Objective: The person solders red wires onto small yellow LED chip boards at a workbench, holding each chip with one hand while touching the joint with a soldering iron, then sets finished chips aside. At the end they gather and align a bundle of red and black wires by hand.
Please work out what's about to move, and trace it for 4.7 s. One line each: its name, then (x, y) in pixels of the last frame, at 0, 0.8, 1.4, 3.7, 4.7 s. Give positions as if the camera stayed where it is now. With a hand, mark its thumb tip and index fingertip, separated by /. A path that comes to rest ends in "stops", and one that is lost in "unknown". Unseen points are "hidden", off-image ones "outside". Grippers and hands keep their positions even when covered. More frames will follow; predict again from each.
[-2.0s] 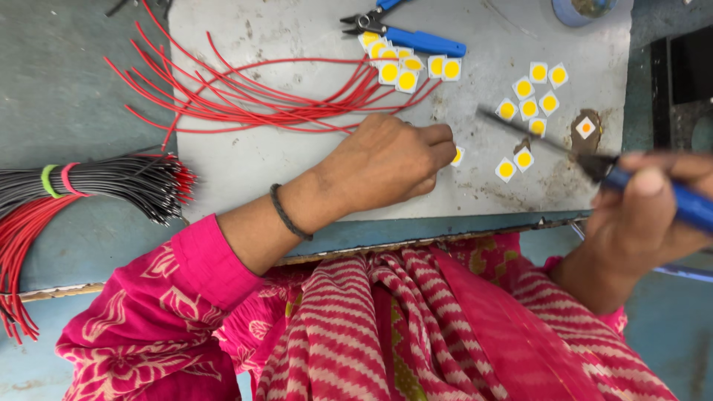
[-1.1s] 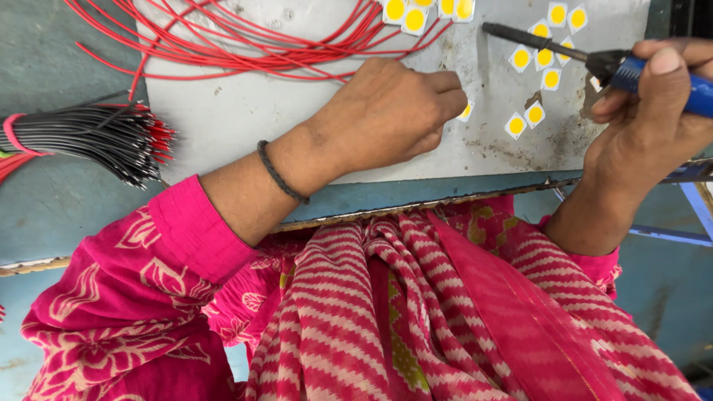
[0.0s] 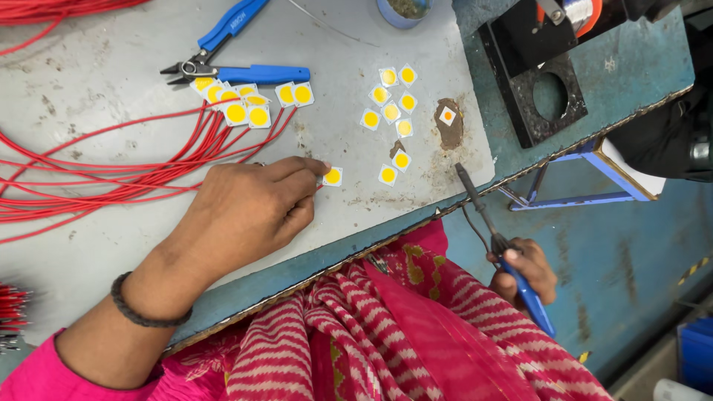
blue-handled soldering iron: (505, 252) (514, 239) (485, 240) hidden (466, 145)
bunch of red wires with yellow LED chips: (150, 174) (150, 174) (150, 174) (198, 120) outside
left hand: (307, 200)/(303, 195) (308, 199)/(312, 188) (308, 199)/(312, 188) (233, 108)/(226, 102) outside
right hand: (502, 279)/(512, 254) (510, 268)/(525, 241) (465, 257)/(482, 249) (436, 170)/(422, 146) (466, 193)/(478, 160)

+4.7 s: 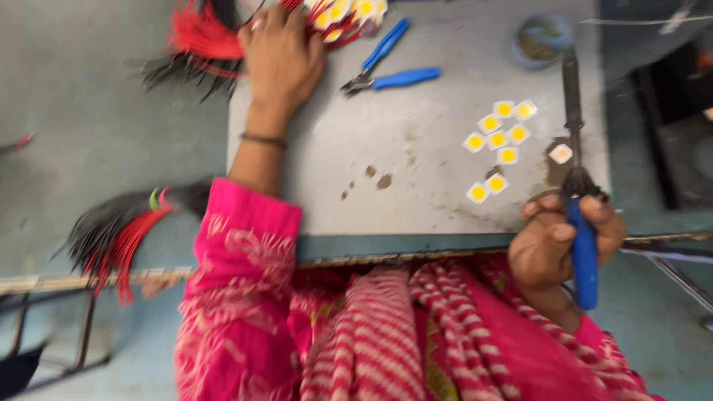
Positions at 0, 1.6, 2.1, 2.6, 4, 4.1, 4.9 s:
banded bundle of red and black wires: (145, 212) (145, 212) (145, 212) (150, 206) (333, 233) (338, 227) (346, 239)
left hand: (331, 22)/(314, 1) (443, 164)/(454, 124) (179, 251)/(149, 235) (187, 206)/(186, 179) (326, 169)/(349, 168) (339, 178)/(357, 178) (354, 192)/(370, 197)
right hand: (564, 235)/(592, 207) outside unknown

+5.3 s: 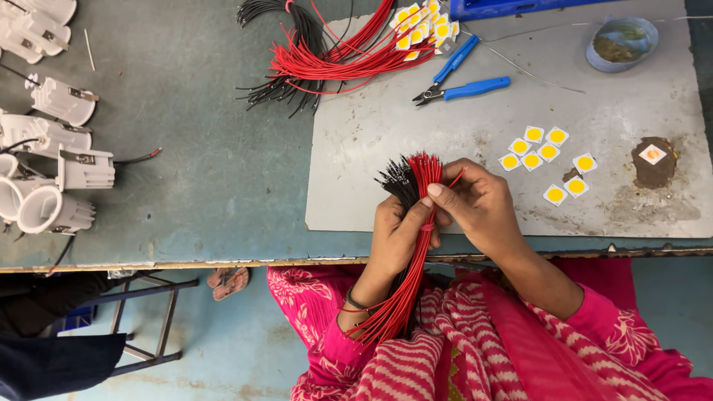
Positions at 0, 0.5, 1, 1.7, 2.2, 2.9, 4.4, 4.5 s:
left hand: (426, 198)/(440, 203) (420, 200)/(437, 206) (425, 210)/(437, 217) (420, 204)/(426, 201) (418, 206)/(419, 204) (414, 209)/(416, 204) (425, 204)/(429, 206) (428, 203)/(430, 205)
right hand: (434, 190)/(435, 188) (437, 188)/(430, 189) (430, 193)/(432, 192) (433, 192)/(428, 190) (430, 201)/(426, 198) (428, 203)/(423, 202) (448, 192)/(449, 185) (449, 192)/(451, 183)

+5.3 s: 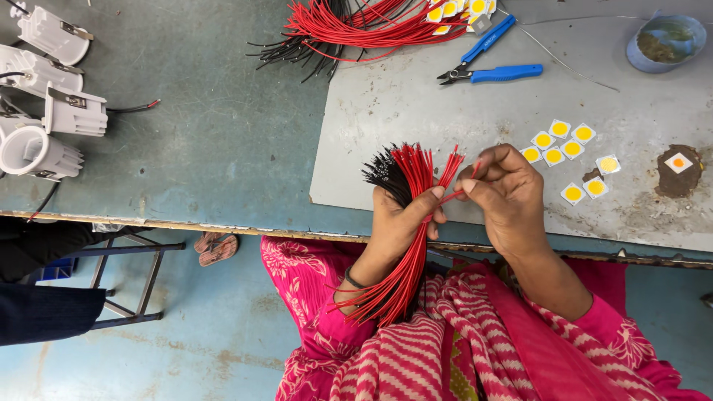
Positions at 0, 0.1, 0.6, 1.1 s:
right hand: (467, 182)/(475, 168) (461, 184)/(465, 166) (457, 181)/(460, 177) (458, 178)/(462, 178)

